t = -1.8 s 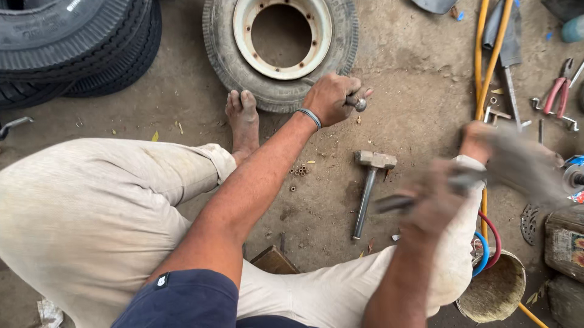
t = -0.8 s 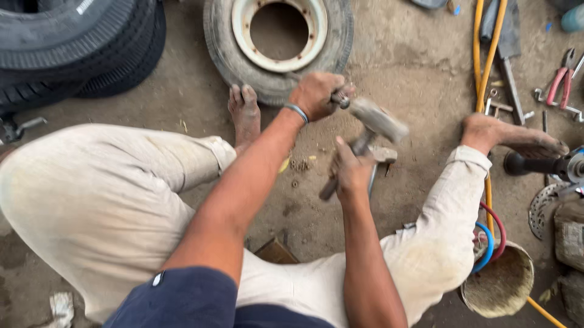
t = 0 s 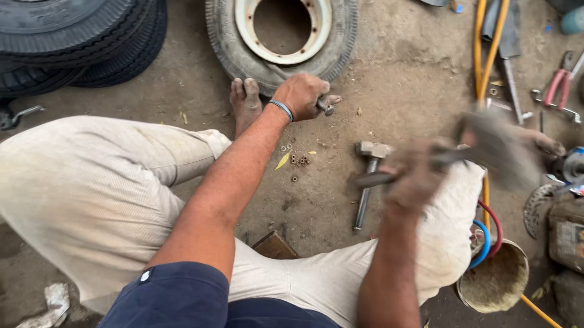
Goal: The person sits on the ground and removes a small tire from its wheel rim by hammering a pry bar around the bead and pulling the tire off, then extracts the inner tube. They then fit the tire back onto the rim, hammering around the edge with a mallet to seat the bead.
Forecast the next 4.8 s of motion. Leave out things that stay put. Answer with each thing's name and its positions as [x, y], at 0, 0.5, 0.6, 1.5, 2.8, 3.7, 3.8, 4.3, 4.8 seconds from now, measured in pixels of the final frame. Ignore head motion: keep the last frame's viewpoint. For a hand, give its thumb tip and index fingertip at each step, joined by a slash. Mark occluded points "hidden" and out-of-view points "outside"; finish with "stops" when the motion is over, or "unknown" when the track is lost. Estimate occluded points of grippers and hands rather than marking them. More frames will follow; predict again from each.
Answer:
small worn grey tire: [281, 26] [281, 26] [281, 26] [281, 26] [281, 26] [288, 39] [289, 45] [295, 52] [303, 52]
cream metal wheel rim half: [283, 22] [283, 22] [283, 22] [283, 22] [283, 22] [283, 22] [283, 22] [301, 46] [286, 76]
steel pry bar: [308, 95] [267, 81] [275, 81] [319, 84] [318, 116] [346, 115] [344, 119] [316, 96] [349, 126]
steel-handled club hammer: [447, 159] [330, 148] [351, 140] [420, 157] [327, 152] stops
left hand: [336, 98]/[317, 97] [289, 110]/[292, 107] [297, 109]/[299, 108] [351, 82]/[330, 90] [319, 58]/[298, 39] [326, 96]/[301, 70] [321, 107]/[298, 78] [299, 86]/[295, 83] [262, 107]/[260, 95]
right hand: [412, 146]/[411, 156] [314, 144]/[319, 154] [332, 141]/[337, 152] [390, 145]/[394, 152] [324, 138]/[336, 135] [360, 139]/[364, 140] [360, 141]/[363, 139] [312, 103]/[320, 99] [359, 151]/[363, 144]

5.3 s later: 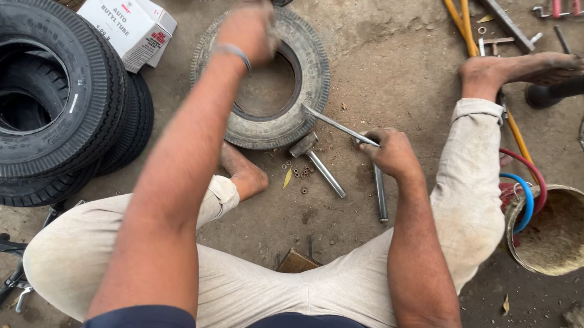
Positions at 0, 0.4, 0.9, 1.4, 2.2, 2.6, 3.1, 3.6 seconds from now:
small worn grey tire: [261, 78] [259, 82] [264, 67] [283, 51] [337, 65] [327, 54] [313, 66] [373, 40]
steel pry bar: [344, 128] [389, 128] [345, 139] stops
left hand: [278, 58]/[272, 48] [287, 143]/[287, 99] [304, 105]/[288, 39] [308, 38]/[274, 8] [354, 69]/[314, 23] [344, 12]/outside [344, 51]/[302, 8] [379, 83]/[368, 4]
right hand: [361, 146]/[362, 138] [394, 153]/[400, 148] [368, 150]/[371, 143] [352, 125]/[351, 127] [364, 86]/[329, 71] [347, 59]/[298, 46] [296, 53]/[281, 52] unknown

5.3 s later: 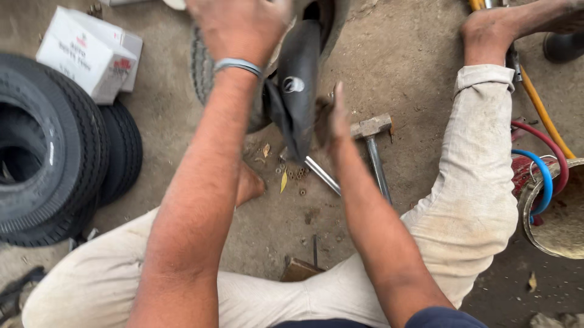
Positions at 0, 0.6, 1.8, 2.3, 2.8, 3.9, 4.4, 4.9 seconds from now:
small worn grey tire: [269, 46] [306, 71] [286, 92] [267, 89] [323, 68] [348, 65] [292, 81] [295, 80]
black rubber inner tube: [297, 91] [320, 148] [317, 192] [361, 159] [339, 170] stops
left hand: outside/[255, 1] [392, 52]/[377, 9] [305, 112]/[272, 62] [235, 81]/[192, 63] [319, 111]/[295, 83] [394, 28]/[374, 30] unknown
right hand: [342, 85]/[301, 97] [346, 129]/[321, 123] [380, 209]/[349, 209] [312, 209]/[327, 187] [300, 154]/[317, 106] [387, 116]/[448, 37] [356, 118]/[392, 48] [415, 71]/[408, 41]

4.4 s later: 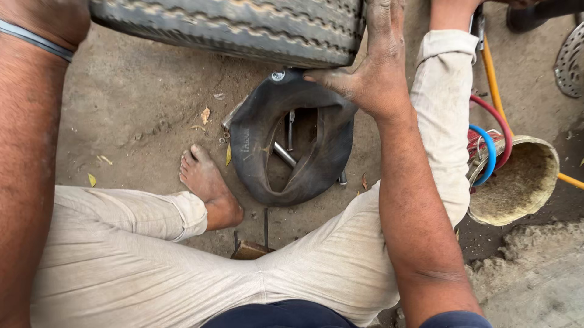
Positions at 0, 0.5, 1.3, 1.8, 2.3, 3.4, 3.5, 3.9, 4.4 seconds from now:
small worn grey tire: [233, 23] [238, 21] outside outside [246, 26] [270, 49] [239, 45] [265, 66] [207, 46]
right hand: [315, 80]/outside [390, 26]/outside [499, 50]/outside [438, 24]/outside [399, 6]/[357, 5] [415, 37]/[389, 19] [392, 38]/[375, 22] [371, 41]/[368, 18] outside

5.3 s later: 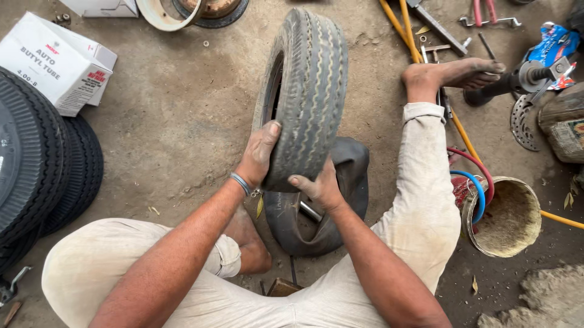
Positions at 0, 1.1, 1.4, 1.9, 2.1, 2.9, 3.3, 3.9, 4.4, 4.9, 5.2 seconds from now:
small worn grey tire: [301, 100] [298, 104] [301, 105] [303, 105] [292, 99] [307, 109] [303, 112] [321, 96] [328, 78] [347, 82] [210, 58]
left hand: [276, 121]/[278, 120] [267, 100]/[289, 97] [301, 152]/[275, 87] [300, 155]/[279, 86] [262, 100]/[256, 72] [236, 86]/[270, 74] [291, 117]/[287, 80] [331, 62]/[323, 48] [325, 51]/[317, 54] [366, 25]/[347, 28] outside
right hand: [289, 171]/[311, 126] [330, 138]/[312, 123] [343, 131]/[319, 116] [342, 129]/[316, 116] [330, 99]/[310, 93] [366, 106]/[322, 94] [361, 111]/[327, 100] [337, 83]/[336, 73] [348, 87]/[336, 78] [345, 126]/[338, 71] outside/[229, 102]

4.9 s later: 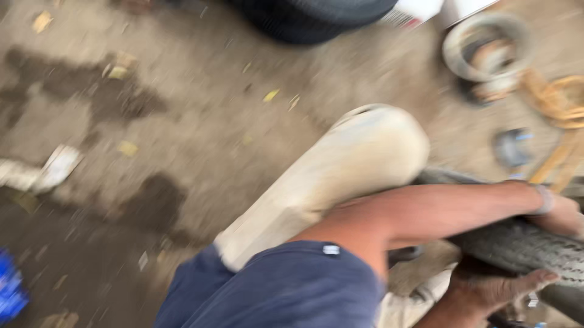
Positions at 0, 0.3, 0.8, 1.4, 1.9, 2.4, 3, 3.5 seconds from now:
small worn grey tire: [511, 237] outside [153, 128] [183, 200] hidden hidden hidden hidden
steel-handled club hammer: [354, 242] [354, 242] [354, 242] [354, 242] [354, 242] [354, 242] [354, 242] [348, 208]
black rubber inner tube: [377, 248] [377, 248] [377, 248] [377, 248] [386, 244] [451, 167] [237, 212] [237, 212]
left hand: outside/[560, 224] outside [205, 127]/[190, 124] [327, 127]/[324, 116] [363, 213]/[368, 201] [373, 127]/[375, 117] [123, 137]/[105, 130] [413, 106]/[412, 85]
right hand: [556, 278]/[549, 240] outside [556, 197]/[574, 175] [434, 275]/[435, 272] [413, 268]/[412, 267] [421, 263]/[420, 262] [368, 226]/[371, 231] [336, 215]/[345, 218]

